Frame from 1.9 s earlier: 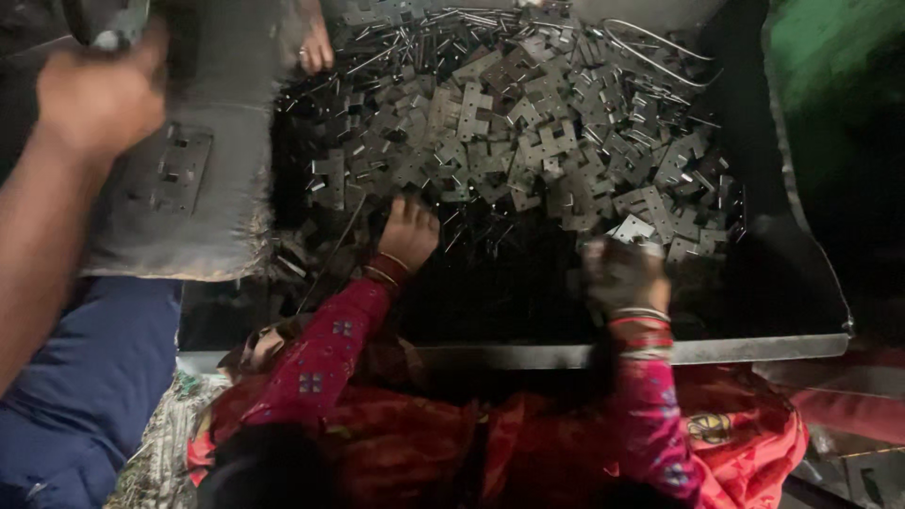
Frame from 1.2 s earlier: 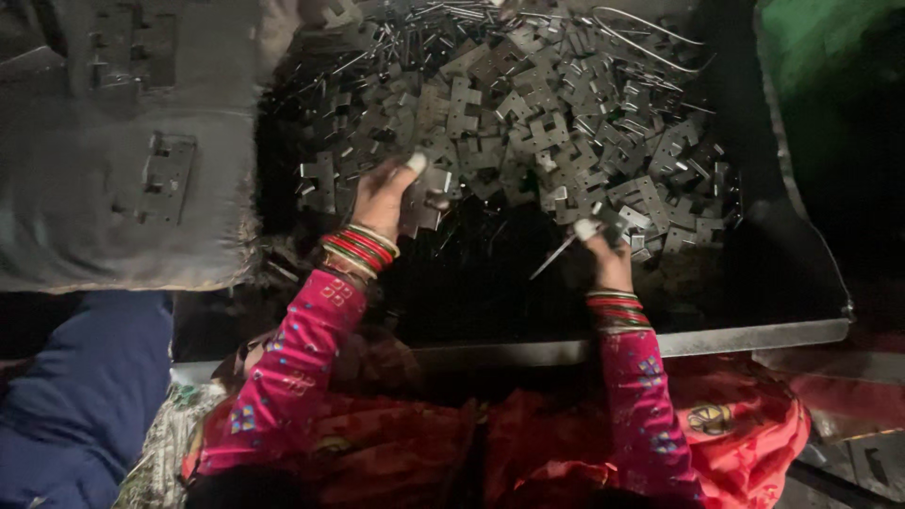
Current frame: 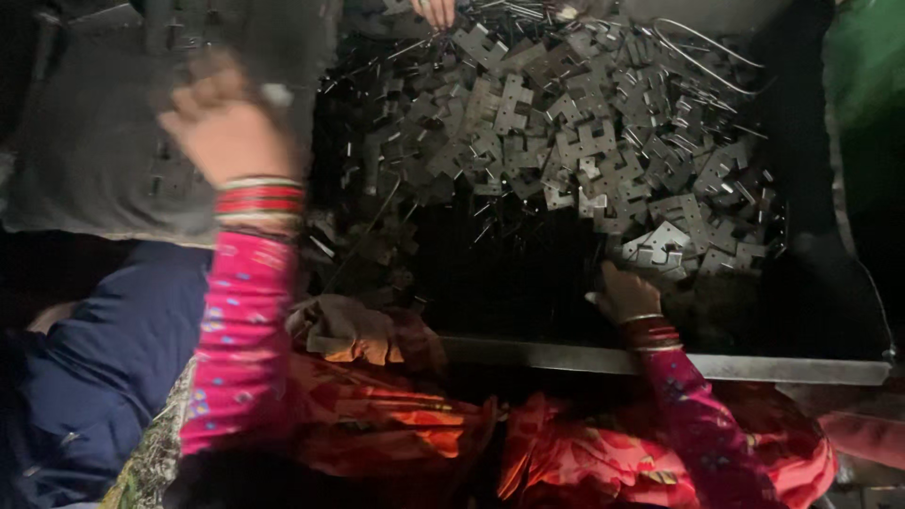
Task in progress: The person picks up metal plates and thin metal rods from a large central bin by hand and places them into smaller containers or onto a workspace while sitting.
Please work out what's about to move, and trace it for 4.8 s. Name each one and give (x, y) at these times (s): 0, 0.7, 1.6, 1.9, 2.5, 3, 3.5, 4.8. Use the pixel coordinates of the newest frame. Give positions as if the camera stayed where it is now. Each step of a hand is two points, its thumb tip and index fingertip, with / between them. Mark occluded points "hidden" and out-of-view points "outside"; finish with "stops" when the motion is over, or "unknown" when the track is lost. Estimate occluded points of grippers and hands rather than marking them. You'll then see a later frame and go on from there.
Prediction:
notched steel hinge plate: (219, 141) (159, 154) (159, 154) hidden hidden hidden hidden hidden
notched steel hinge plate: (227, 146) (168, 157) (168, 157) hidden hidden hidden hidden hidden
notched steel hinge plate: hidden (680, 258) (586, 228) (586, 254) (383, 196) (190, 141) (190, 141) hidden
notched steel hinge plate: hidden hidden (451, 213) (480, 195) (338, 168) (183, 138) (183, 138) hidden
left hand: (279, 111)/(241, 78) (451, 181)/(452, 171) (456, 225)/(438, 209) (483, 202)/(464, 176) (271, 135)/(270, 139) (403, 175)/(393, 181) (427, 188)/(424, 164) (452, 173)/(460, 162)
right hand: (590, 298)/(610, 277) (684, 302)/(680, 261) (571, 223)/(580, 218) (588, 238)/(581, 250) (489, 219)/(486, 194) (503, 221)/(487, 204) (474, 219)/(493, 197) (586, 219)/(573, 213)

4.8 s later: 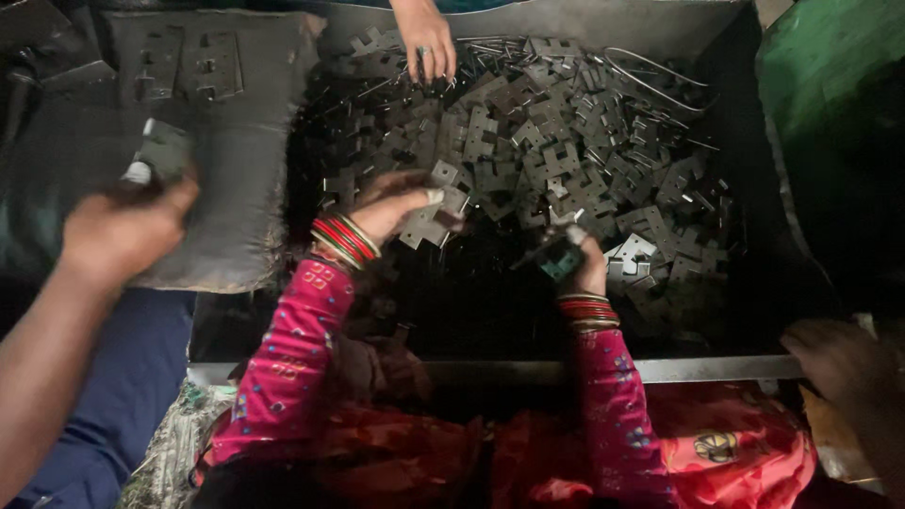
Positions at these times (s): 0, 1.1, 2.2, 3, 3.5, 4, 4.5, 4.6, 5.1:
notched steel hinge plate: (434, 206) (337, 165) (203, 166) stops
notched steel hinge plate: (560, 254) hidden (209, 168) stops
notched steel hinge plate: hidden hidden hidden (463, 198) (439, 172) (444, 198) (426, 180) (453, 203) (408, 181)
notched steel hinge plate: hidden hidden hidden (663, 265) (622, 257) (583, 249) (547, 242) (543, 252) hidden
left hand: (434, 197)/(441, 186) (353, 196)/(353, 180) (456, 235)/(455, 224) (482, 228)/(475, 221) (403, 159)/(425, 162) (438, 197)/(442, 188) (424, 176)/(424, 169) (461, 204)/(455, 199) (423, 228)/(422, 193)
right hand: (565, 234)/(553, 229) (509, 229)/(509, 213) (523, 262)/(521, 250) (708, 236)/(660, 231) (464, 299)/(473, 290) (458, 274)/(450, 262) (545, 228)/(538, 220) (550, 233)/(534, 227) (486, 282)/(500, 265)

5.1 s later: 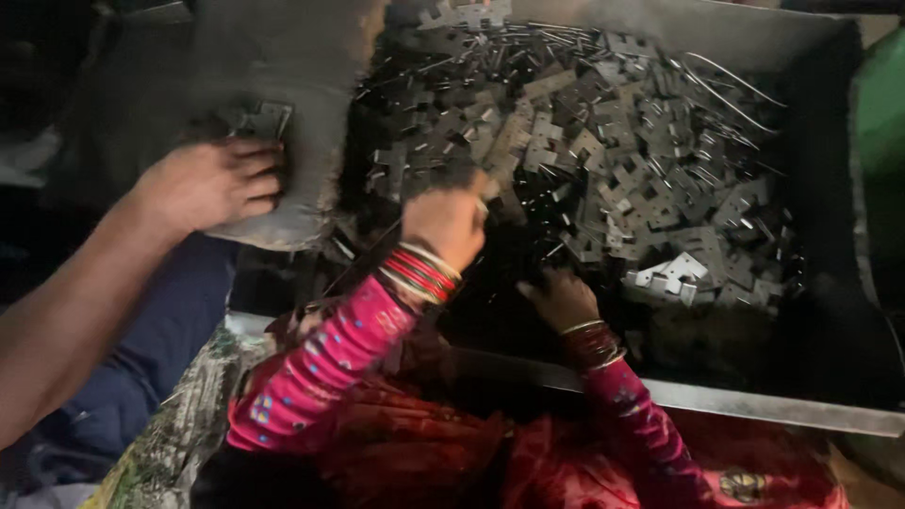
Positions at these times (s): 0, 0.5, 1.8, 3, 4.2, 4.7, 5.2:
notched steel hinge plate: (464, 173) (242, 121) hidden hidden hidden hidden hidden
notched steel hinge plate: hidden hidden (495, 214) (511, 219) (532, 237) (305, 116) (246, 142)
left hand: (472, 224)/(476, 187) (263, 131)/(252, 120) (486, 213)/(484, 204) (509, 230)/(510, 207) (547, 259)/(540, 244) (326, 157)/(319, 152) (452, 211)/(450, 198)
right hand: (523, 284)/(540, 268) (527, 301)/(543, 278) (554, 305)/(549, 291) (568, 239)/(584, 227) (615, 257)/(598, 254) (551, 276)/(587, 254) (587, 290)/(606, 275)

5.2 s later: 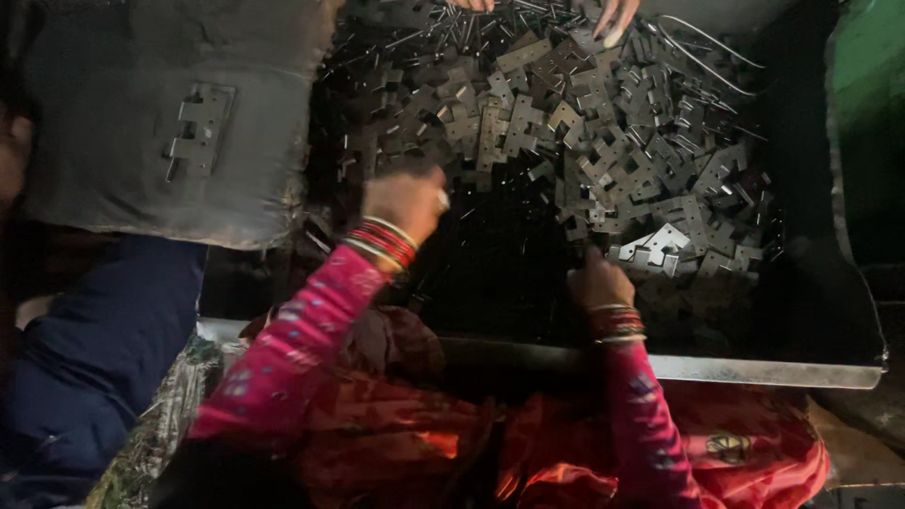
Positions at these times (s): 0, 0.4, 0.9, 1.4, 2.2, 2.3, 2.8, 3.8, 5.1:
notched steel hinge plate: hidden hidden hidden (456, 230) (464, 195) (477, 201) (469, 182) (181, 132) hidden
notched steel hinge plate: hidden (652, 290) (550, 279) (486, 271) (605, 264) (607, 259) (515, 249) (189, 136) hidden
left hand: (427, 198)/(425, 185) (452, 192)/(448, 182) (446, 205)/(444, 205) (452, 203)/(453, 196) (460, 169)/(462, 153) (471, 176)/(467, 162) (453, 224)/(452, 194) (362, 181)/(361, 183) (439, 235)/(423, 218)
right hand: (567, 273)/(586, 257) (688, 265)/(657, 250) (495, 279)/(511, 261) (497, 284)/(497, 266) (623, 236)/(607, 233) (633, 230)/(611, 228) (521, 241)/(497, 243) (508, 275)/(503, 266) (596, 321)/(582, 265)

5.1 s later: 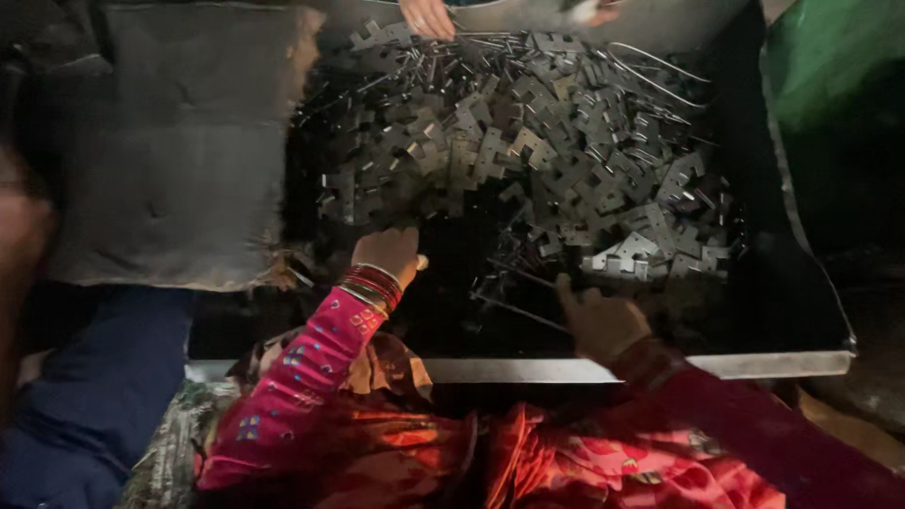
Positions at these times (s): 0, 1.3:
left hand: (423, 259)/(406, 244) (668, 228)/(675, 208)
right hand: (582, 327)/(563, 275) (623, 323)/(636, 330)

